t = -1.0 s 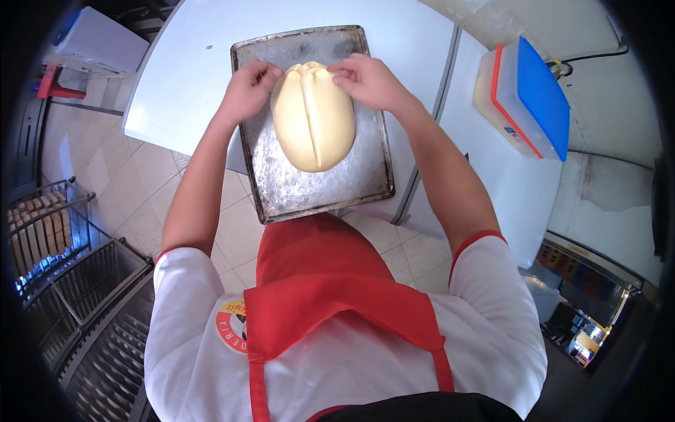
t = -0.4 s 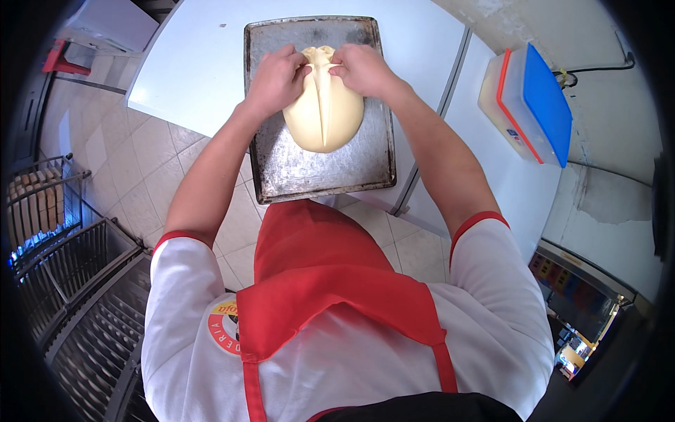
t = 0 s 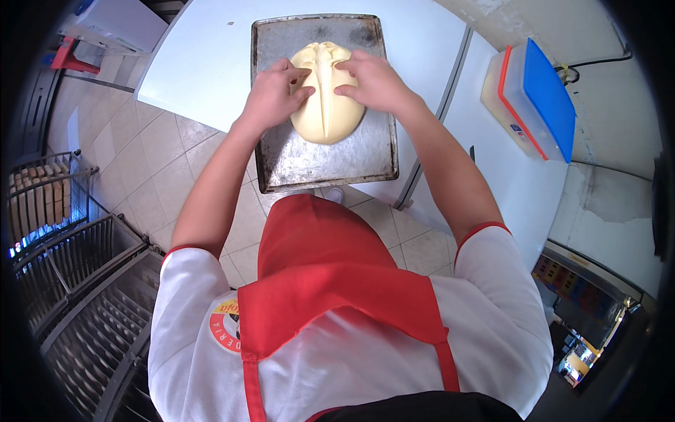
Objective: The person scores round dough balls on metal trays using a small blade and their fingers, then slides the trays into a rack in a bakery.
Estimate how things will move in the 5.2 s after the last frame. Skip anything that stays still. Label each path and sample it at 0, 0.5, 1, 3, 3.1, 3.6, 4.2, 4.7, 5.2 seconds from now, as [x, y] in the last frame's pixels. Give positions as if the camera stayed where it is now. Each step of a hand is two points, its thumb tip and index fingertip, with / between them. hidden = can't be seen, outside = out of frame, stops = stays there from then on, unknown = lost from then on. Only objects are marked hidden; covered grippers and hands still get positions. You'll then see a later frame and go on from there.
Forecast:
metal baking tray: [324, 102] [324, 102] [324, 102] [324, 102] [324, 102] [313, 103] [270, 108] [65, 243] [79, 273]
large scored oval dough loaf: [325, 93] [323, 96] [324, 95] [319, 92] [318, 92] [310, 97] [246, 92] [31, 242] [49, 288]
left hand: [308, 88]/[306, 72] [306, 96]/[302, 84] [309, 109]/[304, 97] [268, 96]/[278, 85] [267, 97]/[276, 87] [311, 186]/[317, 185] [211, 195]/[206, 180] [92, 336]/[86, 318] [131, 391]/[122, 379]
right hand: [341, 84]/[341, 69] [342, 96]/[344, 83] [341, 108]/[344, 94] [352, 78]/[349, 73] [347, 77]/[342, 71] [374, 74]/[377, 71] [325, 83]/[315, 72] [49, 190]/[49, 203] [57, 178]/[57, 195]

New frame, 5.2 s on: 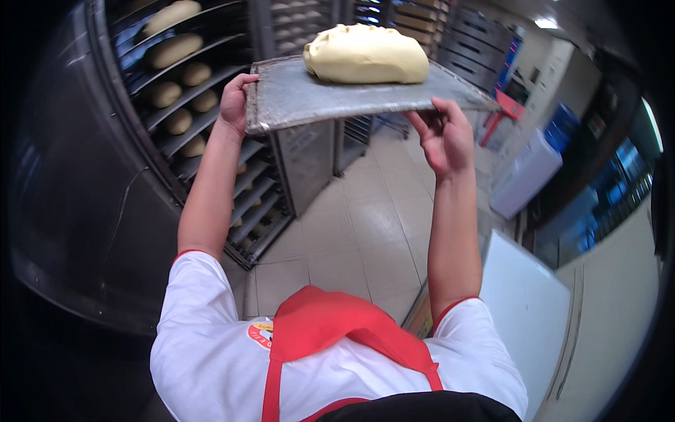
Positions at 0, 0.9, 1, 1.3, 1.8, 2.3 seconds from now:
metal baking tray: [364, 93] outside outside outside outside hidden
large scored oval dough loaf: [366, 56] outside outside outside outside hidden
steel-framed cabinet door with cracked panel: [90, 190] [90, 190] [90, 190] [90, 190] [70, 177] [109, 147]
left hand: [254, 76]/[267, 77] [183, 281]/[186, 269] [179, 286]/[181, 274] [149, 343]/[147, 337] [133, 331]/[126, 336] [222, 346]/[210, 346]
right hand: [438, 100]/[426, 97] outside outside outside outside [316, 221]/[316, 217]

